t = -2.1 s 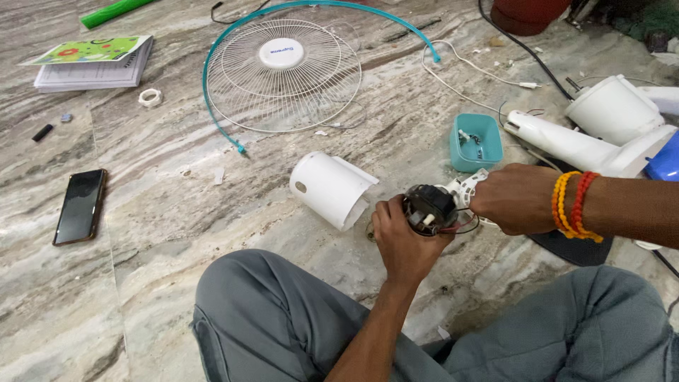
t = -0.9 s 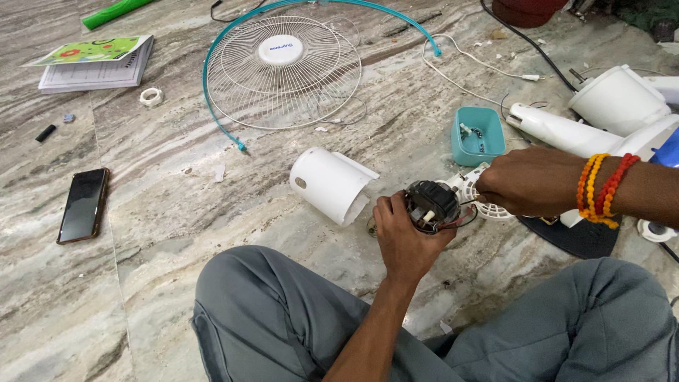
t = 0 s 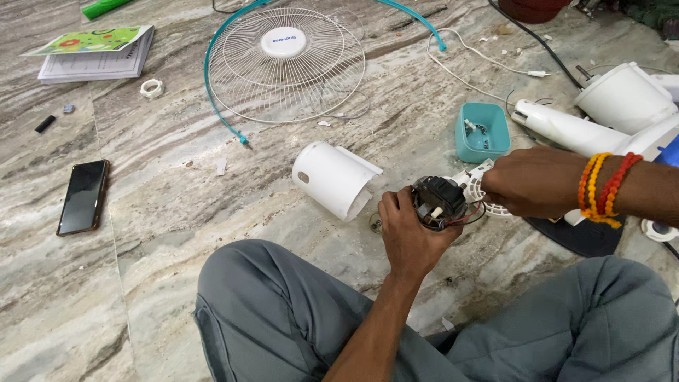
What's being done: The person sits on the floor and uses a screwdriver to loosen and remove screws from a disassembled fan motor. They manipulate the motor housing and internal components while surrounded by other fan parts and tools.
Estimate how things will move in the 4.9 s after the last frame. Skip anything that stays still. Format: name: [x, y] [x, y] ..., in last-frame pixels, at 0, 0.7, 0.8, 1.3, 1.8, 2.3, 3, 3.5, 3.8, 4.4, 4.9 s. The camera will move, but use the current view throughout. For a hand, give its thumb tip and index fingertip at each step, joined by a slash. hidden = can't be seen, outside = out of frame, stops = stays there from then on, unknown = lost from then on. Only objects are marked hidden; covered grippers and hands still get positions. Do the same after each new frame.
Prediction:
right hand: [498, 201]/[514, 203] [498, 199]/[519, 204] [497, 199]/[512, 201] [498, 201]/[510, 204] [490, 197]/[506, 202] [506, 196]/[506, 197] [517, 204]/[523, 201] [489, 206]/[495, 201] [491, 206]/[518, 209] [502, 206]/[504, 203] [523, 204]/[520, 206]

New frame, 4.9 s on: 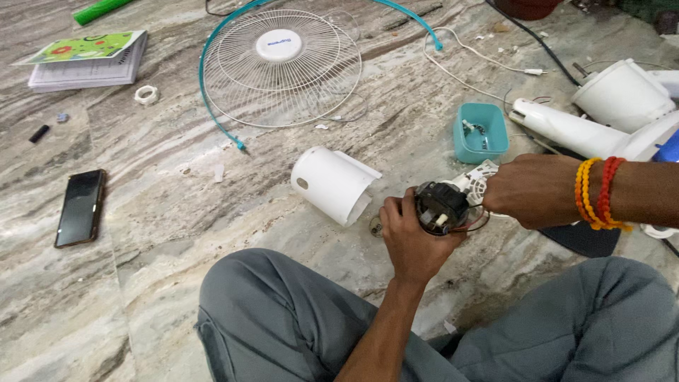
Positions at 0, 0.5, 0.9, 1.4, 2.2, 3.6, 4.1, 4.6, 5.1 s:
black fan motor assembly: [440, 207] [452, 210] [445, 211] [443, 211] [446, 211] [434, 205] [427, 205] [451, 231] [458, 234]
yellow-handled screwdriver: [482, 205] [490, 207] [497, 210] [490, 209] [484, 209] [474, 202] [491, 210] [518, 202] [504, 202]
left hand: [467, 229]/[416, 192] [473, 230]/[424, 191] [470, 231]/[419, 191] [469, 235]/[418, 192] [466, 234]/[422, 192] [460, 224]/[408, 189] [454, 219]/[408, 194] [473, 264]/[437, 198] [475, 271]/[448, 202]
right hand: [523, 205]/[520, 207] [516, 209]/[529, 203] [505, 218]/[509, 209] [499, 218]/[505, 209] [490, 203]/[505, 214] [495, 204]/[501, 199] [492, 213]/[499, 215] [520, 213]/[511, 200] [508, 215]/[499, 204]

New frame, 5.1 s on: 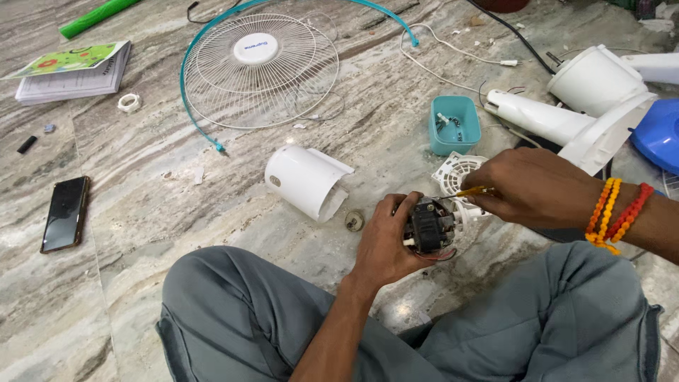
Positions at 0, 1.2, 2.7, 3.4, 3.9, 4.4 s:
yellow-handled screwdriver: [469, 192] [461, 193] [446, 190] [454, 196] stops
left hand: [447, 263]/[420, 196] [447, 256]/[425, 195] [447, 248]/[416, 190] [451, 256]/[428, 196] stops
right hand: [472, 205]/[465, 195] [465, 202]/[473, 197] [475, 199]/[475, 199] [461, 188]/[483, 187] [471, 201]/[478, 197] [489, 207]/[482, 201]

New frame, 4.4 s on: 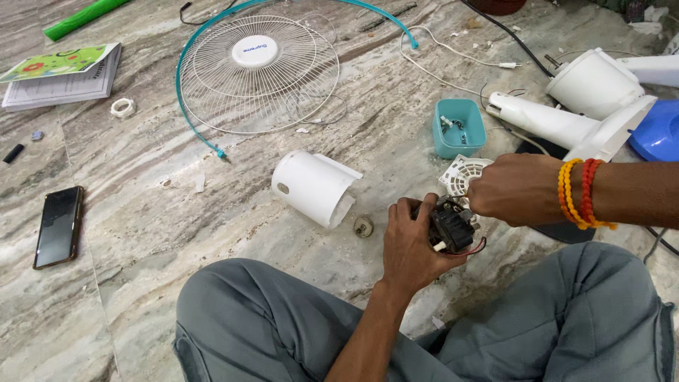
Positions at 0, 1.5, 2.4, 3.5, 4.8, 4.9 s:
left hand: [470, 255]/[436, 198] [473, 258]/[436, 202] [472, 241]/[431, 192] [472, 258]/[436, 199] stops
right hand: [506, 209]/[499, 203] [494, 219]/[496, 211] [488, 203]/[496, 200] [483, 205]/[481, 192] [469, 201]/[480, 208] [461, 200]/[467, 196]

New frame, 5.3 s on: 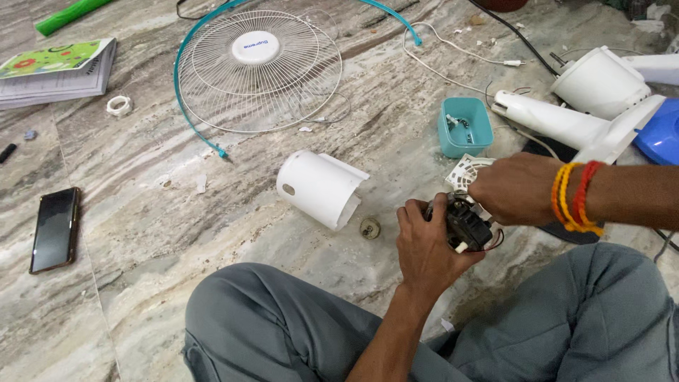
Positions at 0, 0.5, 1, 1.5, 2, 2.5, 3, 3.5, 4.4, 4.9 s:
black fan motor assembly: [466, 223] [466, 223] [478, 231] [470, 226] [470, 225] [472, 228] [476, 237] [466, 233] stops
yellow-handled screwdriver: [468, 192] [472, 194] [479, 199] hidden hidden hidden [517, 207] [508, 217] stops
left hand: [486, 255]/[447, 200] [485, 255]/[448, 198] [494, 259]/[458, 205] [485, 259]/[450, 203] [486, 257]/[450, 202] [484, 261]/[451, 202] [477, 271]/[453, 206] [476, 263]/[448, 202] stops
right hand: [501, 207]/[504, 201] [505, 201]/[510, 196] [480, 197]/[512, 213] [477, 201]/[489, 199] [497, 205]/[508, 201] [503, 205]/[505, 194] [517, 222]/[516, 207] [517, 231]/[509, 218] [508, 228]/[512, 227] [507, 230]/[513, 224]

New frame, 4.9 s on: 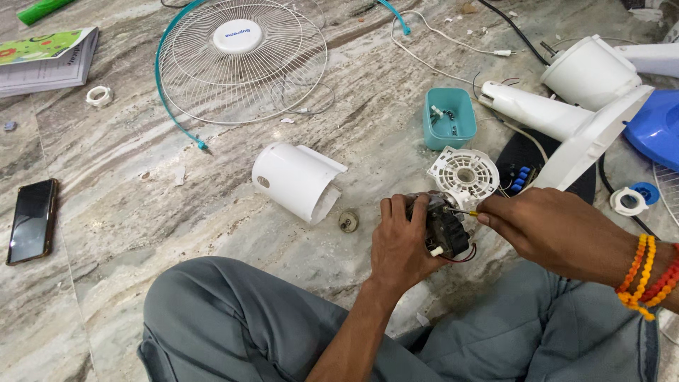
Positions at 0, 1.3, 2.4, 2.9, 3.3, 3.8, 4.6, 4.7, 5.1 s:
right hand: [478, 227]/[486, 221] [472, 218]/[483, 240] [478, 220]/[492, 229] [467, 223]/[493, 233] [476, 210]/[505, 222] [477, 218]/[507, 222] [482, 216]/[511, 224] [483, 216]/[510, 225] [477, 214]/[499, 212]

